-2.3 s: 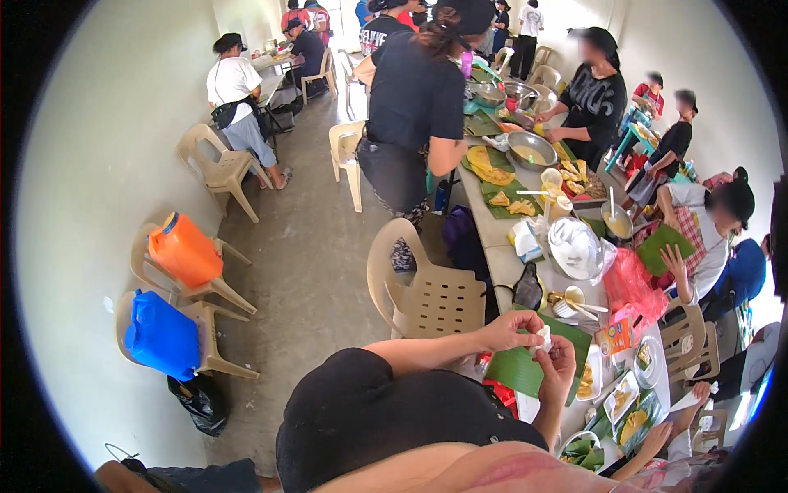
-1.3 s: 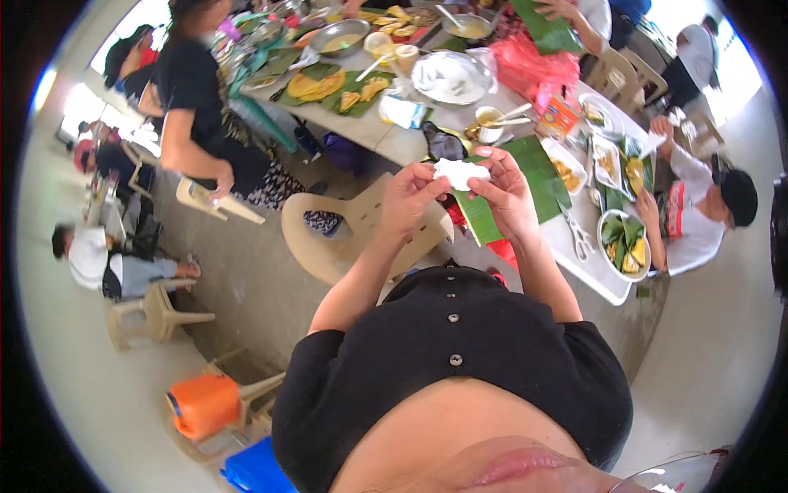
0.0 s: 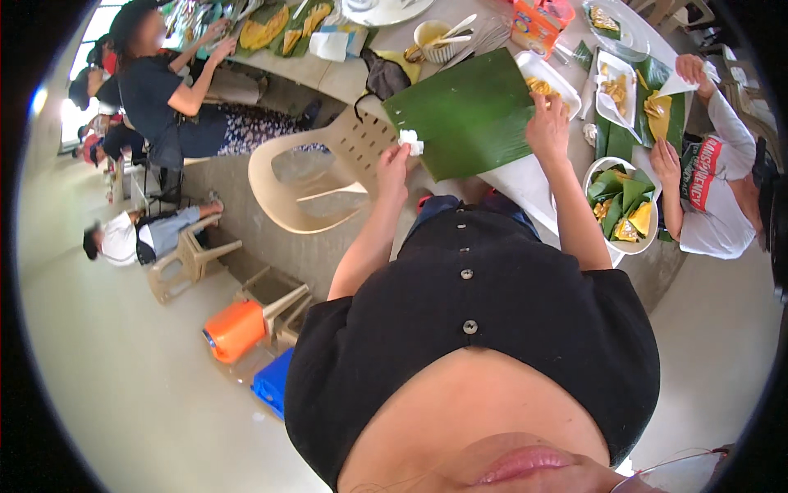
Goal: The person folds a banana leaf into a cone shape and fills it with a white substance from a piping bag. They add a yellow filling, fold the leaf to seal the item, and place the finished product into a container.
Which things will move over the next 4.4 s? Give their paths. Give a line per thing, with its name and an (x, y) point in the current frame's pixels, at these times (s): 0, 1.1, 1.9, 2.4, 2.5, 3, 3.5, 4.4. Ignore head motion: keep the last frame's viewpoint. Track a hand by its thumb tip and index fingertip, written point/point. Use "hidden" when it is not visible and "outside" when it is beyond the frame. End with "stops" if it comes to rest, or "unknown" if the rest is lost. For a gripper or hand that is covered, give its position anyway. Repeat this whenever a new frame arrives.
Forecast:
crumpled white tissue: (411, 143) (411, 108) (451, 89) (425, 95) (416, 95) (409, 96) (409, 104) (389, 90)
left hand: (407, 146)/(405, 147) (401, 116)/(395, 107) (419, 108)/(414, 97) (423, 105)/(431, 93) (415, 104)/(424, 91) (404, 108)/(405, 89) (411, 106)/(396, 90) (390, 94)/(364, 71)
right hand: (536, 118)/(533, 94) (415, 114)/(425, 93) (480, 88)/(480, 86) (437, 125)/(438, 102) (428, 133)/(428, 102) (510, 86)/(460, 32) (413, 149)/(399, 64) (514, 66)/(452, 38)

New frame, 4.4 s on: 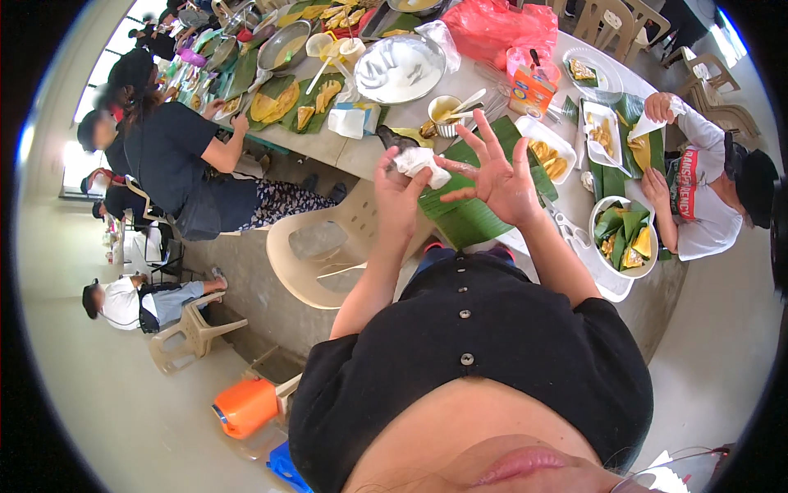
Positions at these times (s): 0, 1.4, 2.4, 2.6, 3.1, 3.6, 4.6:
crumpled white tissue: (420, 165) (556, 242) (531, 171) (549, 176) (565, 178) (579, 195) (517, 164)
left hand: (423, 168)/(395, 148) (537, 244)/(559, 251) (525, 169)/(523, 159) (544, 187)/(548, 176) (562, 189)/(569, 178) (574, 206)/(583, 198) (506, 168)/(494, 144)
right hand: (534, 136)/(476, 114) (625, 252)/(603, 199) (607, 175)/(550, 135) (608, 170)/(559, 134) (602, 160)/(551, 137) (607, 159)/(567, 135) (520, 184)/(521, 154)

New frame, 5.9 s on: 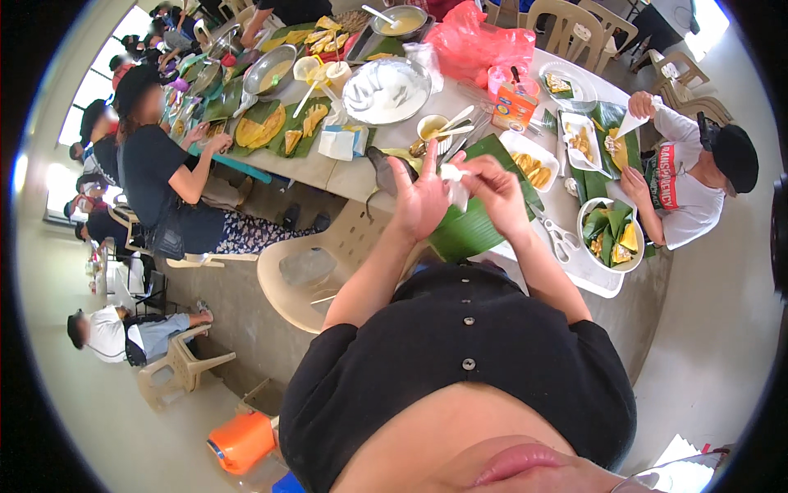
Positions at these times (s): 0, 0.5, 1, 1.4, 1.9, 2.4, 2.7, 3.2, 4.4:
crumpled white tissue: (453, 180) (423, 168) (418, 185) (488, 168) (473, 176) (463, 187) (459, 185) (422, 216) (483, 151)
left hand: (387, 159)/(438, 139) (404, 164)/(448, 155) (397, 168)/(409, 163) (378, 192)/(376, 190) (408, 213)/(403, 214) (410, 218)/(407, 217) (409, 217)/(407, 217) (410, 212)/(410, 213) (409, 216)/(403, 209)
right hand: (465, 180)/(458, 169) (437, 171)/(427, 158) (435, 195)/(423, 187) (493, 165)/(489, 157) (475, 172)/(472, 166) (464, 193)/(461, 186) (462, 186)/(458, 176) (435, 216)/(421, 216) (484, 160)/(478, 155)

